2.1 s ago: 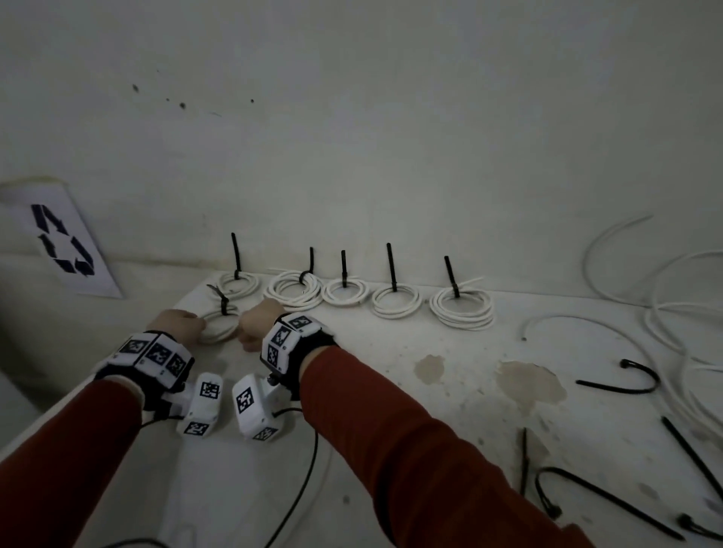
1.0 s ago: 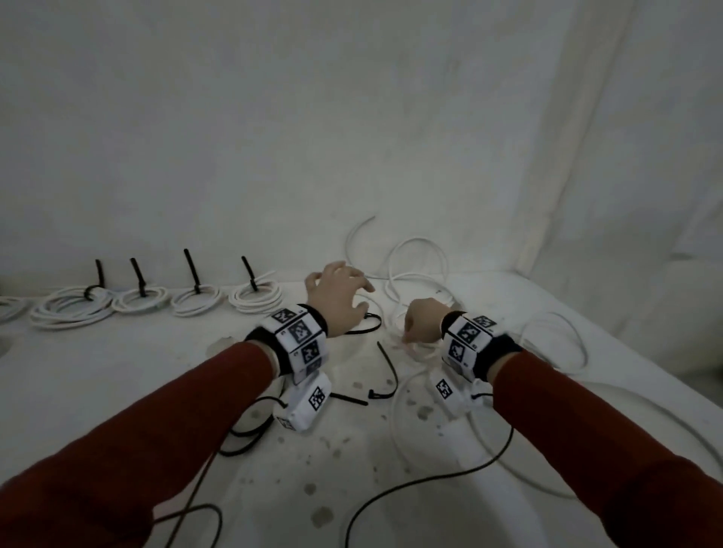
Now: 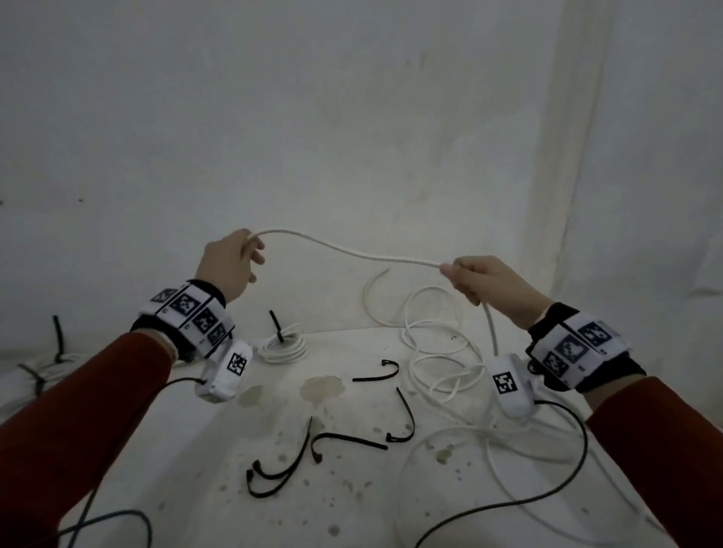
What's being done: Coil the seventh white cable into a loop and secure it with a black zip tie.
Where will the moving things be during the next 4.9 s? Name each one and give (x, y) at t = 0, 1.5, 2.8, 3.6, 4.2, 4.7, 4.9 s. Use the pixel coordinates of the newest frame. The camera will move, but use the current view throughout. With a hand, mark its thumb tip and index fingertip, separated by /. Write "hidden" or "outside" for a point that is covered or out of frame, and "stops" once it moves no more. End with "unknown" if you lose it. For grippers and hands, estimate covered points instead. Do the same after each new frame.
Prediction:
white cable: (356, 253) (307, 234) (362, 197) (316, 269) (316, 255) (315, 273) (313, 278)
left hand: (247, 242)/(259, 247) (221, 247)/(237, 236) (262, 226)/(276, 228) (291, 277)/(280, 274) (280, 222)/(288, 253) (295, 226)/(301, 257) (295, 223)/(305, 253)
right hand: (440, 265)/(465, 289) (437, 208)/(418, 193) (408, 193)/(392, 197) (308, 261)/(309, 288) (343, 202)/(333, 258) (328, 220)/(324, 272) (327, 240)/(320, 265)

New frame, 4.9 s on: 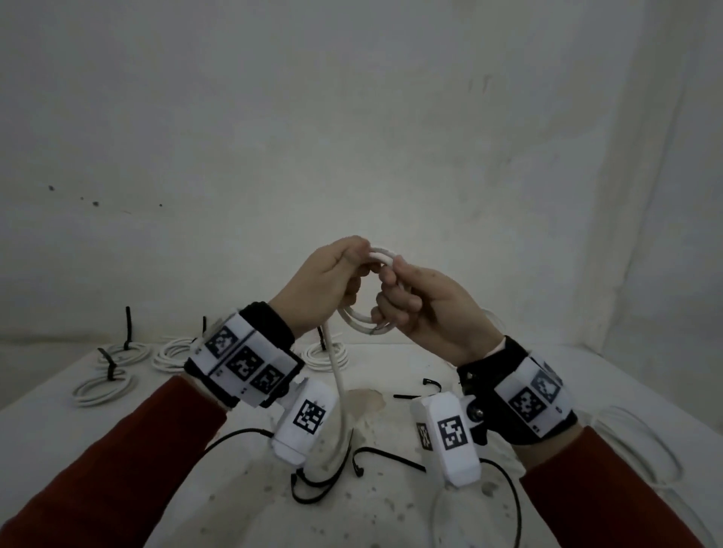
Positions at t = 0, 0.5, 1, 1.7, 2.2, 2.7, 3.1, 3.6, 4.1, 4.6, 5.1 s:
white cable: (371, 292) (382, 288) (441, 250) (471, 274) (384, 316) (376, 313) (374, 326) (403, 291) (396, 286) (373, 320) (365, 338)
left hand: (363, 238)/(370, 268) (382, 226)/(372, 258) (354, 280)/(362, 299) (352, 323)/(349, 338) (328, 280)/(330, 279) (356, 295)/(361, 320) (365, 290)/(362, 320) (357, 301)/(372, 288) (363, 324)/(363, 322) (369, 321)/(359, 318) (357, 305)/(362, 312)
right hand: (393, 256)/(386, 280) (418, 250)/(406, 291) (488, 226)/(471, 237) (498, 227)/(487, 224) (391, 290)/(375, 345) (404, 264)/(395, 320) (394, 284)/(394, 329) (435, 263)/(417, 279) (411, 251)/(389, 253) (359, 287)/(345, 320) (374, 277)/(370, 335)

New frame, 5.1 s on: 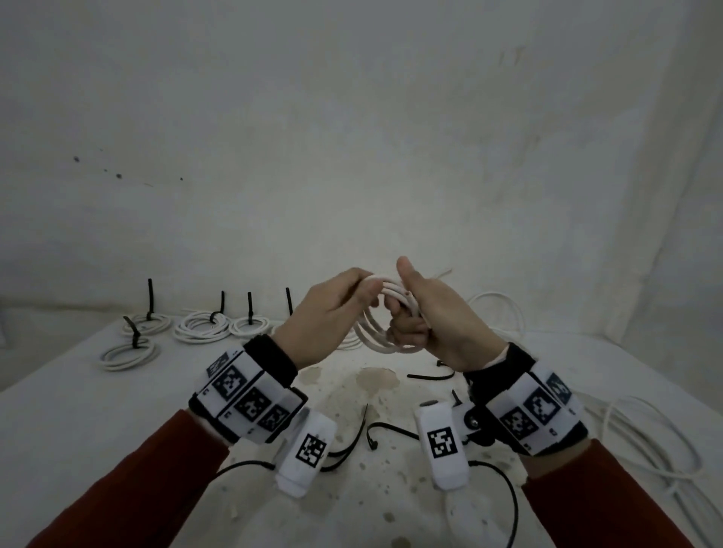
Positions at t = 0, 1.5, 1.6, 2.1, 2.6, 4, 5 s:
white cable: (387, 314) (351, 297) (362, 305) (360, 322) (367, 327) (372, 341) (373, 358)
left hand: (381, 280)/(383, 289) (321, 271)/(334, 291) (332, 275)/(347, 299) (346, 289)/(350, 310) (350, 292)/(345, 302) (370, 303)/(362, 316) (371, 313)/(372, 335)
right hand: (398, 254)/(392, 311) (403, 291)/(408, 281) (403, 288)/(403, 275) (380, 296)/(368, 280) (377, 306)/(378, 301) (383, 286)/(384, 328) (395, 303)/(373, 332)

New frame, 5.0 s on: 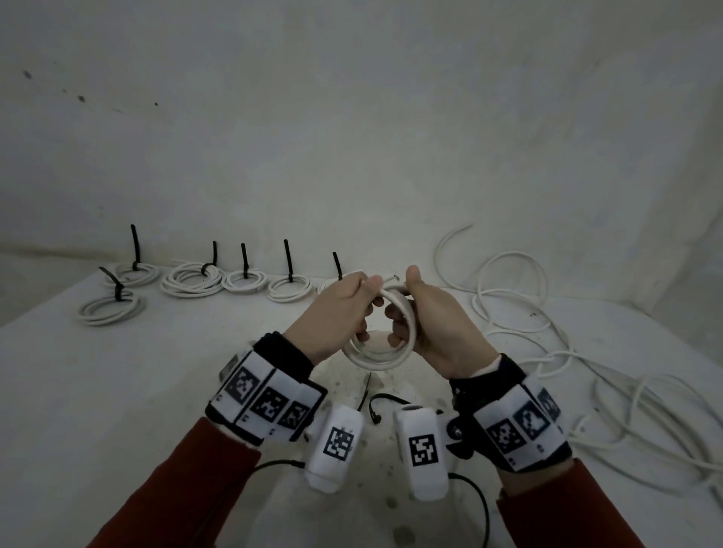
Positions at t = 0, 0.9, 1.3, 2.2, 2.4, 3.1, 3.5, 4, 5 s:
white cable: (380, 328) (387, 318) (384, 302) (398, 292) (398, 294) (382, 288) (383, 289) (382, 282) (383, 299)
left hand: (379, 275)/(379, 301) (383, 260)/(371, 269) (370, 252)/(365, 263) (396, 307)/(392, 273) (384, 265)/(400, 281) (353, 250)/(364, 274) (359, 255)/(371, 276) (358, 254)/(369, 276) (360, 266)/(381, 288)
right hand: (409, 263)/(380, 298) (395, 249)/(397, 255) (394, 262)/(390, 255) (426, 241)/(417, 243) (420, 245)/(410, 243) (399, 281)/(379, 286) (415, 257)/(398, 258) (401, 275)/(422, 252) (393, 261)/(393, 279)

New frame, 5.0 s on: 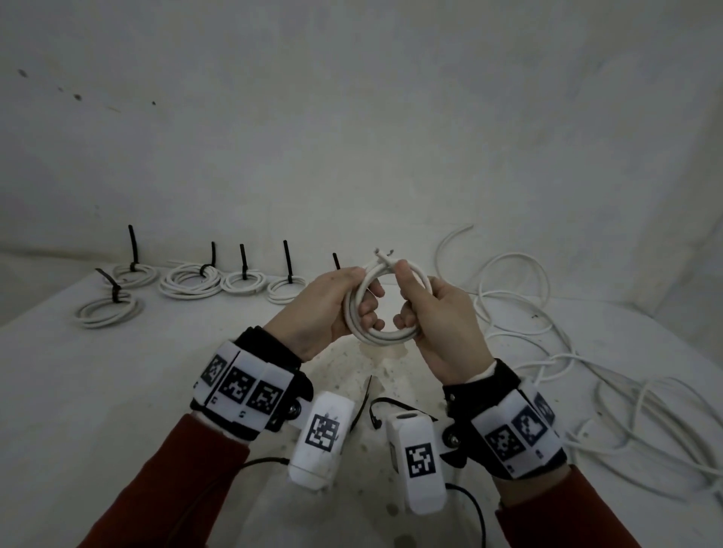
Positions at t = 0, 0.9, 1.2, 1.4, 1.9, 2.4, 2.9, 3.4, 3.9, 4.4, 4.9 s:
white cable: (386, 302) (369, 343) (323, 360) (317, 353) (308, 332) (334, 314) (354, 349) (374, 375) (393, 346) (390, 335) (384, 339)
black zip tie: (396, 403) (396, 403) (396, 403) (399, 389) (404, 348) (359, 391) (367, 315) (385, 332) (407, 287) (392, 287) (394, 288)
left hand: (363, 268)/(384, 291) (364, 296)/(360, 311) (320, 315)/(314, 330) (310, 306)/(305, 325) (292, 287)/(288, 301) (326, 265)/(325, 283) (345, 293)/(338, 309) (372, 324)/(357, 336) (385, 304)/(363, 311) (382, 304)/(368, 308) (388, 304)/(363, 307)
right hand: (397, 263)/(396, 281) (381, 303)/(373, 307) (361, 402)/(385, 405) (360, 427)/(380, 417) (394, 349)/(385, 353) (359, 384)/(347, 388) (380, 317)/(367, 313) (390, 323)/(381, 309) (418, 266)/(428, 264) (407, 291)/(404, 285) (412, 284)/(404, 279)

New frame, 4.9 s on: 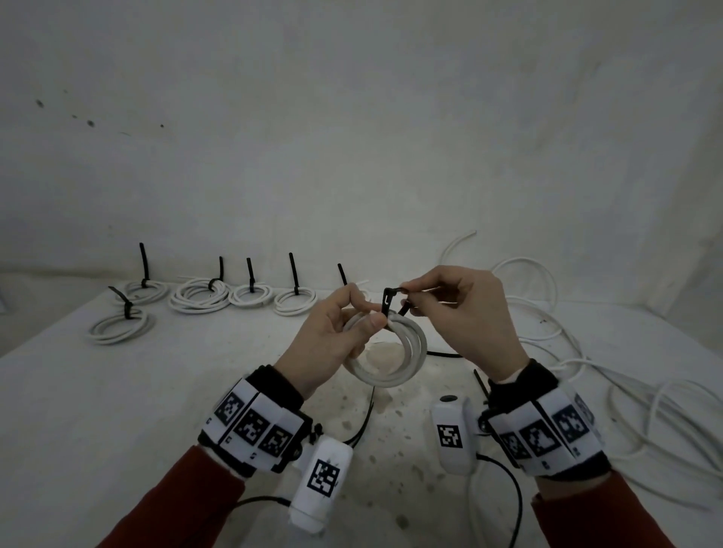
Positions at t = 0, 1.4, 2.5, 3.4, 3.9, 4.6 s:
white cable: (386, 349) (365, 299) (354, 308) (355, 306) (348, 321) (245, 326)
black zip tie: (394, 298) (377, 300) (369, 316) (370, 300) (365, 321) (247, 306)
left hand: (389, 314)/(365, 318) (366, 308)/(358, 307) (354, 290)/(355, 291) (353, 287)/(357, 285) (347, 285)/(341, 296) (229, 328)/(229, 317)
right hand: (413, 294)/(404, 290) (385, 297)/(387, 323) (369, 304)/(351, 311) (375, 294)/(349, 301) (383, 281)/(365, 317) (257, 321)/(259, 322)

